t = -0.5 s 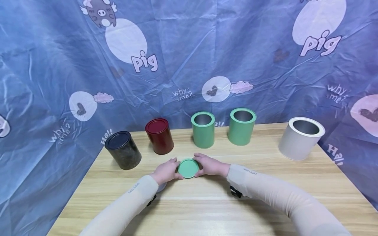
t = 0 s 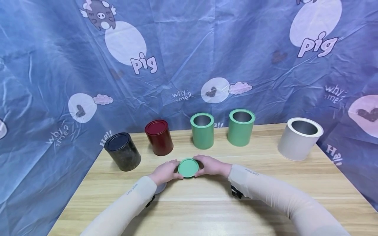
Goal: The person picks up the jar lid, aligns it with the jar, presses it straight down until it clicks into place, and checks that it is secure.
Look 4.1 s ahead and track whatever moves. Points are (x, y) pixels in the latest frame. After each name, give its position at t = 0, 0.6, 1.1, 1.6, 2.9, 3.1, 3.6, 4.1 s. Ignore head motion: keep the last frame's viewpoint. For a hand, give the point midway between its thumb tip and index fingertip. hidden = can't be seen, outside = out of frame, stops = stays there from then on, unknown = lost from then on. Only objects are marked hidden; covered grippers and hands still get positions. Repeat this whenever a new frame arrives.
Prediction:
green jar lid: (188, 168) (189, 161) (192, 150) (195, 132) (202, 117) stops
left hand: (185, 172) (186, 164) (188, 152) (191, 134) (199, 117) stops
right hand: (196, 169) (198, 160) (201, 149) (206, 132) (212, 115) stops

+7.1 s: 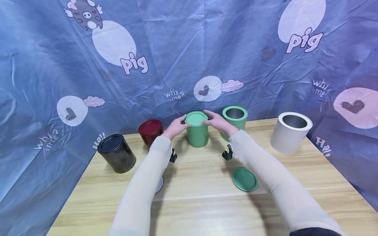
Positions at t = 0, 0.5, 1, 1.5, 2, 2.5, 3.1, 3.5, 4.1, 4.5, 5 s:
left hand: (192, 119) (190, 125) (195, 138) (210, 154) (229, 170) (245, 182) (245, 186) unknown
right hand: (206, 116) (211, 121) (229, 140) (252, 156) (259, 174) (261, 183) (258, 185) (256, 185) (255, 186) (256, 185) (255, 175)

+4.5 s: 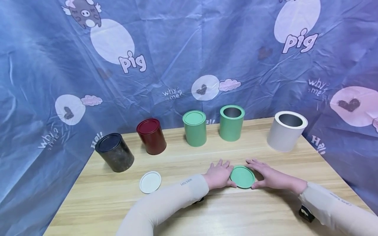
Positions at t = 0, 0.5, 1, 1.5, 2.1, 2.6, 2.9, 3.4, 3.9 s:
green jar lid: (243, 177) (241, 169) (240, 153) (239, 131) (234, 112) (232, 108) (233, 107) (233, 108) (233, 110)
left hand: (241, 179) (239, 170) (238, 153) (237, 131) (232, 112) (230, 108) (232, 107) (232, 108) (232, 110)
right hand: (253, 178) (253, 169) (253, 153) (252, 130) (247, 110) (245, 105) (246, 105) (245, 106) (245, 108)

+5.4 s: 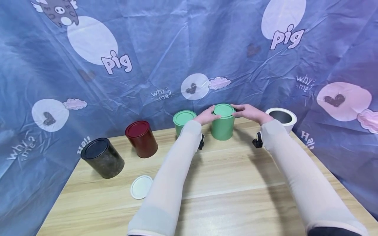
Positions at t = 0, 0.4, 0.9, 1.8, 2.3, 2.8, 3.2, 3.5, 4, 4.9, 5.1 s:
left hand: (222, 110) (222, 110) (221, 110) (221, 110) (222, 110) (218, 109) (201, 122) (179, 138) (148, 167) (137, 191) (136, 193)

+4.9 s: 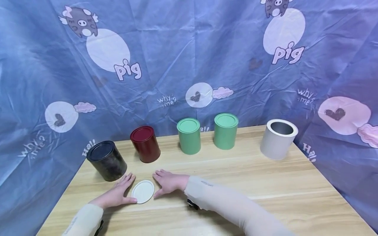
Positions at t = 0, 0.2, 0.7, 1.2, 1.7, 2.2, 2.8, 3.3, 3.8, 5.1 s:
white jar lid: (143, 191) (143, 191) (143, 191) (143, 191) (144, 190) (145, 190) (156, 181) (169, 172) (193, 159) (255, 133)
left hand: (138, 191) (137, 194) (140, 196) (141, 195) (141, 195) (142, 195) (151, 185) (164, 178) (191, 165) (251, 135)
right hand: (155, 188) (153, 190) (152, 192) (152, 192) (152, 192) (153, 191) (162, 183) (176, 175) (203, 164) (267, 137)

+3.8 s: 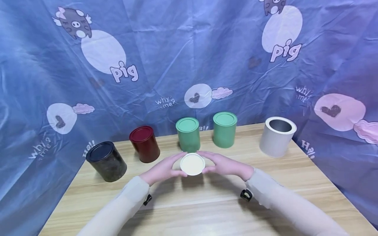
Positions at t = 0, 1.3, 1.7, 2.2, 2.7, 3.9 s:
white jar lid: (193, 164) (253, 135) (266, 124) (275, 122) (279, 120) (279, 125)
left hand: (191, 165) (250, 134) (263, 124) (273, 120) (276, 118) (278, 124)
right hand: (202, 164) (266, 137) (280, 125) (291, 121) (293, 119) (293, 126)

